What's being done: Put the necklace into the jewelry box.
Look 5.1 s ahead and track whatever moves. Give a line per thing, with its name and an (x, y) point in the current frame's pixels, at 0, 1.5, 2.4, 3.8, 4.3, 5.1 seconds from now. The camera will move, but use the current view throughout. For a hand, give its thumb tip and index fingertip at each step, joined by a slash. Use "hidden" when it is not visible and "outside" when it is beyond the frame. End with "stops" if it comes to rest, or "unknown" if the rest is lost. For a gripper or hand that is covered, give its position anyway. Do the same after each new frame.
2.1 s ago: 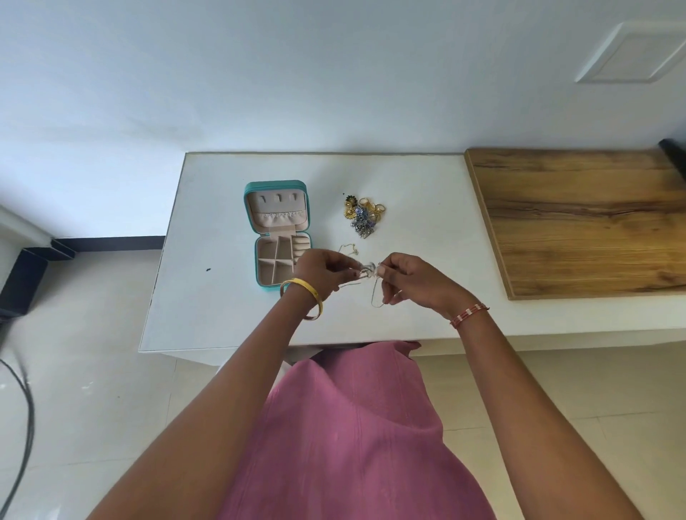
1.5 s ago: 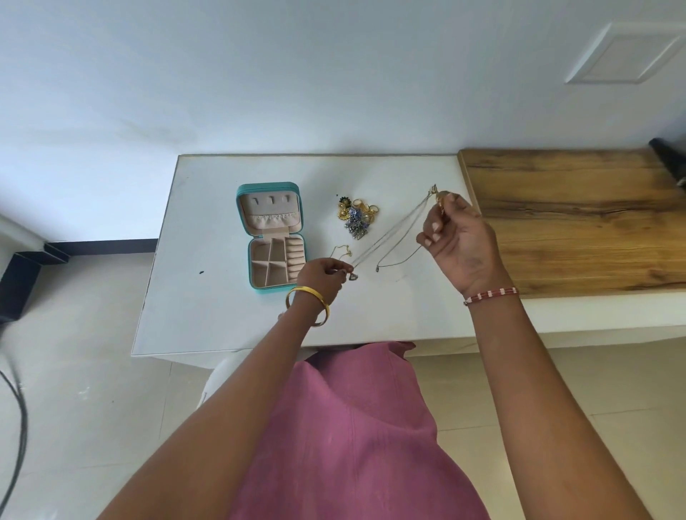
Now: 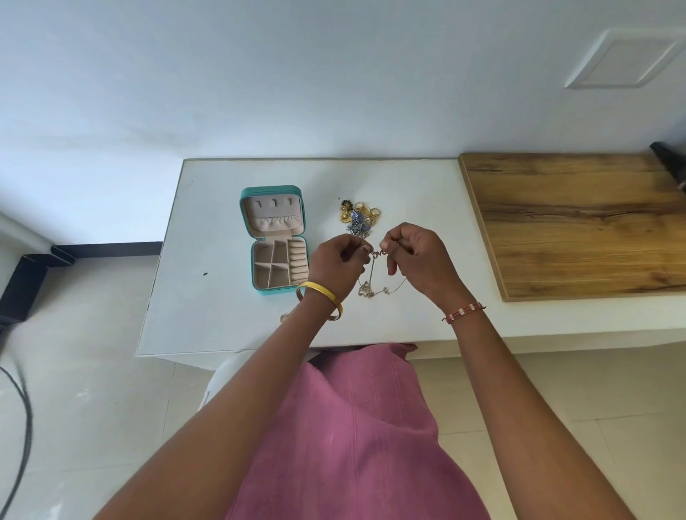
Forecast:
gold chain necklace with small pendant: (373, 268) (379, 241) (385, 229) (345, 292) (343, 287) (397, 252)
chain necklace with silver pendant: (369, 289) (363, 292) (339, 285) (382, 282) stops
left hand: (361, 247)/(368, 250) (365, 256)/(364, 259) (323, 241)/(332, 261) (328, 280)/(333, 286) (322, 275)/(325, 281) (368, 263)/(376, 270)
right hand: (384, 242)/(383, 251) (407, 223)/(405, 229) (448, 211)/(445, 214) (359, 289)/(356, 286) (366, 279)/(364, 285) (414, 226)/(405, 240)

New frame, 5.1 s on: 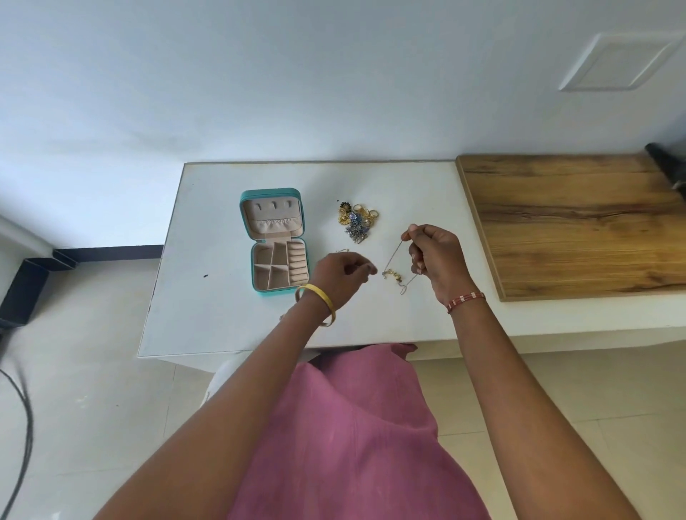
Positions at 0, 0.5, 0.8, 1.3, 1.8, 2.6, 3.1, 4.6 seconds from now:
gold chain necklace with small pendant: (394, 253) (407, 233) (402, 232) (383, 208) (339, 268) (331, 292) (324, 290) (326, 288)
chain necklace with silver pendant: (396, 279) (396, 279) (396, 279) (396, 279) (396, 279) (396, 279) (396, 279) (367, 281)
left hand: (367, 264)/(375, 271) (389, 252)/(400, 255) (401, 249)/(385, 221) (316, 237)/(319, 251) (272, 291)/(282, 279) (272, 319)/(279, 313) (271, 313)/(277, 310) (343, 304)/(353, 302)
right hand: (411, 227)/(403, 240) (428, 188)/(419, 204) (426, 173)/(417, 192) (435, 170)/(424, 189) (394, 223)/(397, 233) (371, 249)/(372, 249) (360, 250)/(359, 245) (387, 308)/(387, 300)

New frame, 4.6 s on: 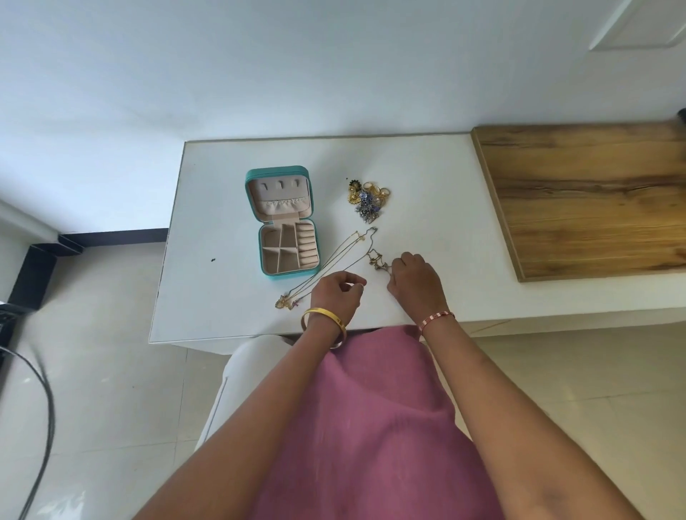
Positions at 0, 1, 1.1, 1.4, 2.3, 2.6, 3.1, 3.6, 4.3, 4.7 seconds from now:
chain necklace with silver pendant: (379, 263) (369, 280) (361, 282) (358, 289) (333, 295) (371, 291) (327, 296) (315, 336) (315, 281) (317, 267)
left hand: (356, 286)/(366, 285) (367, 260)/(380, 242) (362, 263)/(373, 251) (343, 277)/(352, 267) (293, 271)/(302, 273) (289, 274)/(290, 279) (219, 270)/(229, 281) (302, 270)/(314, 257) (253, 227)/(263, 266) (220, 246)/(221, 277)
right hand: (400, 290)/(401, 281) (380, 234)/(375, 241) (382, 230)/(378, 240) (393, 226)/(388, 234) (362, 292)/(348, 282) (445, 225)/(445, 214) (383, 254)/(369, 254) (331, 256)/(303, 240) (343, 294)/(343, 299) (416, 250)/(429, 278)

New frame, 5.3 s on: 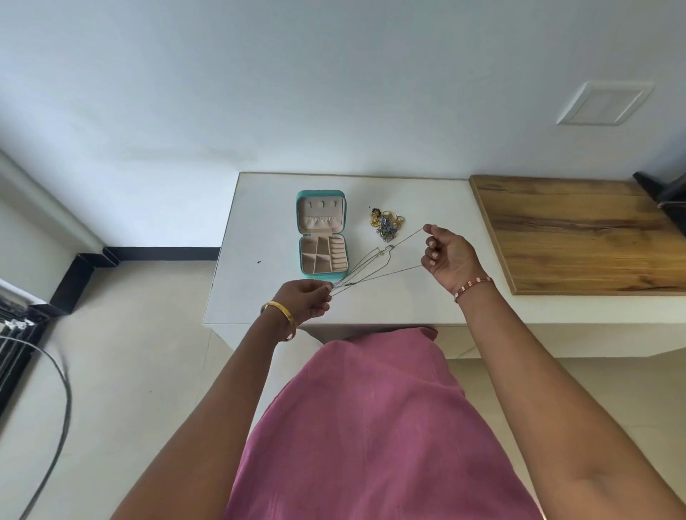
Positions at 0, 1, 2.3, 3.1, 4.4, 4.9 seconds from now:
chain necklace with silver pendant: (384, 268) (358, 276) (379, 279) stops
left hand: (329, 289)/(332, 286) (315, 299)/(317, 297) (341, 297)/(341, 284) (345, 294)/(345, 285) (391, 264)/(393, 265) (391, 259)/(390, 254)
right hand: (428, 231)/(424, 231) (390, 249)/(389, 251) (394, 277)/(398, 252) (409, 260)/(413, 242) (413, 248)/(411, 247) (414, 254)/(412, 253)

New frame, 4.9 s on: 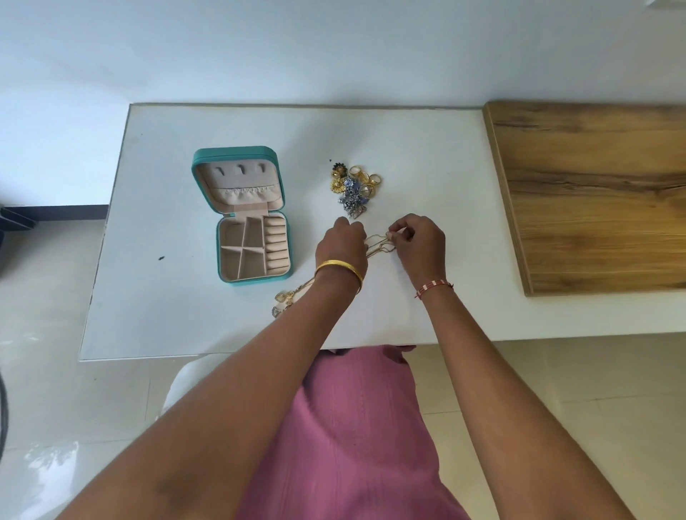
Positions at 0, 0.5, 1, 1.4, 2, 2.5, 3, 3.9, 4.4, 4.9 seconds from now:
thin gold pendant necklace: (372, 238) (367, 241) (346, 235) (341, 245) (294, 228) (264, 250) (214, 254) (167, 336) (182, 270) (199, 302)
left hand: (358, 245)/(358, 235) (352, 241)/(355, 240) (331, 227)/(344, 226) (336, 212)/(344, 218) (264, 214)/(269, 228) (256, 268)/(264, 263) (213, 240)/(228, 253) (187, 246)/(195, 295) (155, 248)/(181, 277) (201, 287)/(215, 288)
right hand: (392, 235)/(390, 233) (392, 236)/(391, 234) (399, 237)/(392, 235) (346, 239)/(337, 220) (374, 194)/(375, 220) (285, 209)/(264, 233) (220, 222)/(202, 259) (207, 281)/(220, 291) (215, 179)/(166, 263) (191, 252)/(114, 125)

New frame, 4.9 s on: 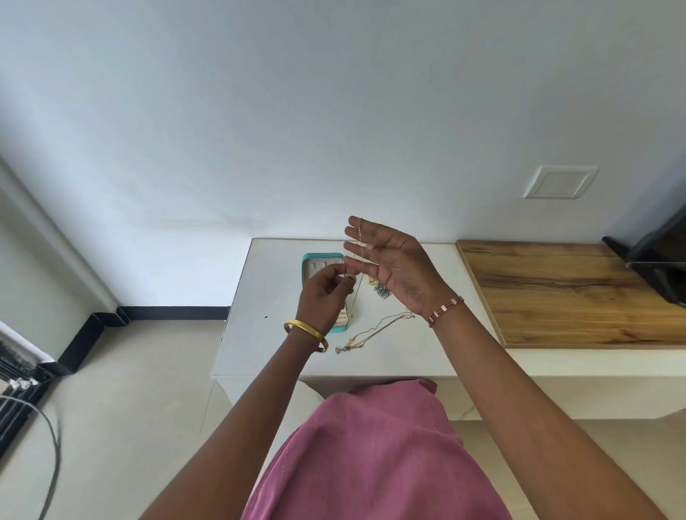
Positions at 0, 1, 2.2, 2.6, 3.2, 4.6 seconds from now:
thin gold pendant necklace: (359, 268) (355, 295) (366, 300) (361, 296) (362, 303) (340, 287)
left hand: (348, 276)/(355, 274) (346, 273)/(356, 287) (357, 286)/(365, 286) (334, 274)/(345, 282) (338, 270)/(343, 274) (328, 279)/(337, 283)
right hand: (362, 251)/(349, 222) (366, 297)/(347, 279) (363, 284)/(362, 288) (363, 284)/(364, 297) (362, 292)/(359, 297) (350, 279)/(347, 279)

